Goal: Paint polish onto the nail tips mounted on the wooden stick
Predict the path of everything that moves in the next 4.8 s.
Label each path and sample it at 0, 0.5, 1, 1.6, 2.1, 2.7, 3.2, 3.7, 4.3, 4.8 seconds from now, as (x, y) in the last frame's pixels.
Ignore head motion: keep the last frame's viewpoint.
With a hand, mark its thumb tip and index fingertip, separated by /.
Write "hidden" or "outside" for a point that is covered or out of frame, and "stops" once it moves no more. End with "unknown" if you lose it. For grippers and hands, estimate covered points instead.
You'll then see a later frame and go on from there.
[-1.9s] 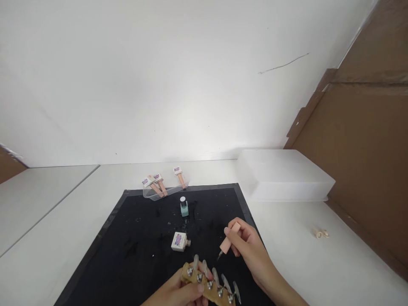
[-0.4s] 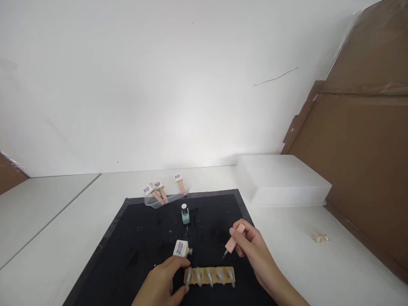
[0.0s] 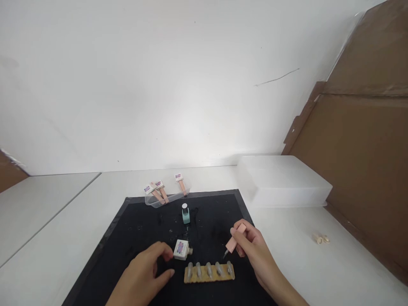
square white polish bottle: (182, 249) (185, 249) (179, 243) (180, 244) (180, 244) (177, 246) (178, 252) (178, 260) (182, 267) (178, 264)
pink polish brush cap: (235, 239) (235, 240) (223, 259) (219, 272) (217, 275) (212, 278) (209, 280) (208, 277) (206, 281) (211, 272)
left hand: (169, 268)/(173, 260) (181, 255)/(187, 239) (171, 239)/(181, 225) (172, 244)/(182, 227) (171, 242)/(182, 226) (170, 245)/(175, 231) (170, 257)/(173, 235) (175, 269)/(175, 245) (177, 281)/(181, 254) (176, 272)/(177, 248)
right hand: (230, 225)/(235, 237) (229, 227)/(234, 239) (226, 263)/(218, 256) (223, 281)/(210, 268) (220, 283)/(206, 272) (217, 282)/(201, 277) (217, 280)/(200, 282) (210, 282)/(199, 284) (208, 285)/(196, 286) (213, 280)/(200, 266)

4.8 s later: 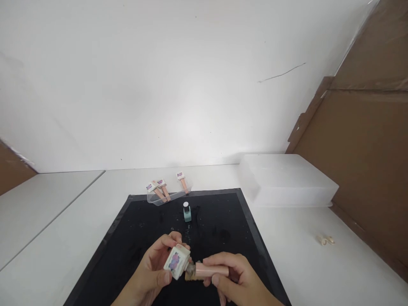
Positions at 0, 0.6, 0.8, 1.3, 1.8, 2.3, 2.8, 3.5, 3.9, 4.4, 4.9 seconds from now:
square white polish bottle: (177, 262) (171, 252) (172, 253) (175, 259) (180, 267) (180, 273) (181, 267) (179, 269) (172, 252) (170, 250) (168, 247)
pink polish brush cap: (210, 271) (214, 263) (213, 264) (211, 267) (207, 275) (206, 281) (206, 283) (204, 285) (212, 270) stops
left hand: (174, 270)/(176, 246) (165, 255)/(168, 234) (165, 258)/(169, 236) (171, 269)/(172, 246) (174, 290)/(178, 259) (172, 305)/(177, 261) (172, 280)/(180, 256) (170, 279)/(181, 252) (164, 248)/(176, 236) (161, 240)/(174, 233) (159, 233)/(175, 229)
right hand: (212, 279)/(200, 265) (216, 264)/(204, 256) (215, 267)/(203, 258) (212, 273)/(201, 260) (213, 280)/(206, 280) (213, 279)/(209, 294) (211, 284)/(208, 294) (207, 298)/(217, 290) (213, 281)/(219, 277) (215, 271)/(218, 274) (216, 269)/(215, 274)

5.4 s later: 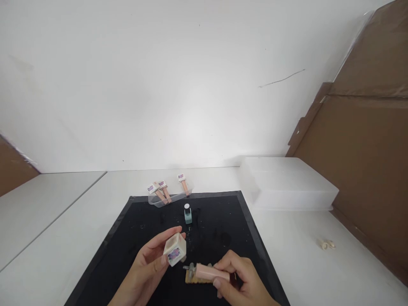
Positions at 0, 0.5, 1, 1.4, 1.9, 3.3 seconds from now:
left hand: (168, 249)/(175, 229) (170, 248)/(175, 225) (170, 245)/(176, 226) (170, 245)/(176, 227) (165, 235)/(176, 222) (163, 239)/(171, 222)

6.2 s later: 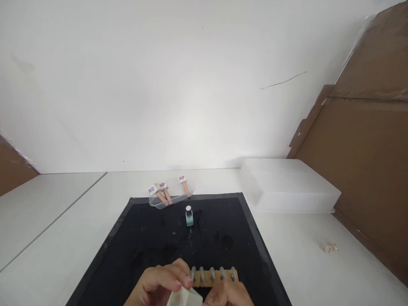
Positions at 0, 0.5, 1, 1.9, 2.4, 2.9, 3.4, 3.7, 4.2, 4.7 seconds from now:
wooden stick with nail tips: (214, 277) (214, 277) (214, 277) (214, 277) (214, 277) (214, 277) (214, 277) (214, 277) (211, 277) (202, 277)
square white polish bottle: (185, 299) (182, 293) (181, 254) (181, 247) (178, 242) stops
pink polish brush cap: hidden hidden hidden (220, 269) (222, 266) (232, 240) (248, 226) (245, 231) (241, 224) (224, 239)
left hand: outside/(174, 289) outside/(178, 272) (171, 248)/(179, 239) (181, 241)/(183, 243) (178, 241)/(180, 236) (178, 254)/(185, 237) (183, 301)/(197, 255) (188, 293)/(200, 246) (189, 287)/(194, 257) (178, 294)/(186, 242)

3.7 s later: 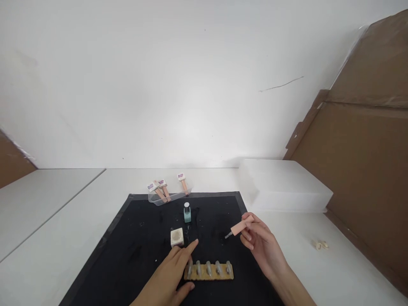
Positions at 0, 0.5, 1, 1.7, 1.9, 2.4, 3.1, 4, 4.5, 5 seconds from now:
wooden stick with nail tips: (208, 272) (207, 267) (200, 265) (180, 275) (179, 273) (184, 278) (185, 280) (190, 283) (189, 285) (190, 288)
pink polish brush cap: (241, 226) (237, 219) (220, 233) (221, 240) (233, 242) (224, 263) (222, 267) (228, 273) (229, 281) (226, 282)
left hand: (185, 284)/(197, 241) (187, 276)/(192, 249) (177, 280)/(184, 234) (197, 281)/(198, 274) (194, 276)/(195, 274) (201, 285)/(197, 286) (201, 292)/(198, 289) (203, 305)/(201, 298) outside/(201, 298) outside/(199, 302)
right hand: (246, 217)/(244, 220) (241, 217)/(235, 218) (224, 236)/(225, 238) (221, 247)/(219, 252) (238, 237)/(230, 239) (227, 252)/(218, 259) (225, 257)/(216, 263) (227, 268)/(221, 276) (228, 272)/(222, 281) (223, 272)/(219, 283)

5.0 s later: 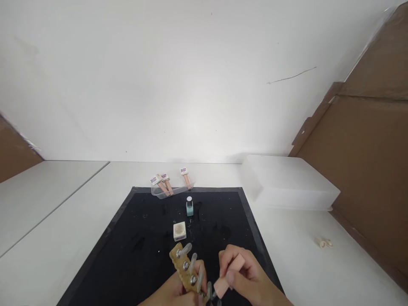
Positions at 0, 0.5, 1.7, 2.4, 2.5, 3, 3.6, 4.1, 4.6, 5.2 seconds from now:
wooden stick with nail tips: (192, 280) (193, 283) (191, 279) (193, 278) (194, 278) (194, 275) (194, 277) (194, 279) (194, 282) (206, 290)
pink polish brush cap: (229, 276) (225, 269) (228, 271) (233, 268) (228, 268) (230, 258) (230, 253) (231, 251) (229, 264) (233, 239)
left hand: (208, 304)/(201, 293) outside/(201, 297) (206, 303)/(202, 290) (204, 292)/(202, 285) (205, 292)/(202, 285) (204, 284)/(202, 281) (202, 294)/(204, 284) (203, 294)/(203, 287) (212, 305)/(204, 295) outside/(211, 291)
right hand: (225, 266)/(221, 276) (221, 259)/(222, 274) (226, 262)/(221, 271) (236, 258)/(225, 264) (231, 258)/(222, 265) (230, 253)/(222, 261) (230, 247)/(224, 255) (231, 243)/(224, 253) (227, 246)/(223, 261) (230, 225)/(229, 239)

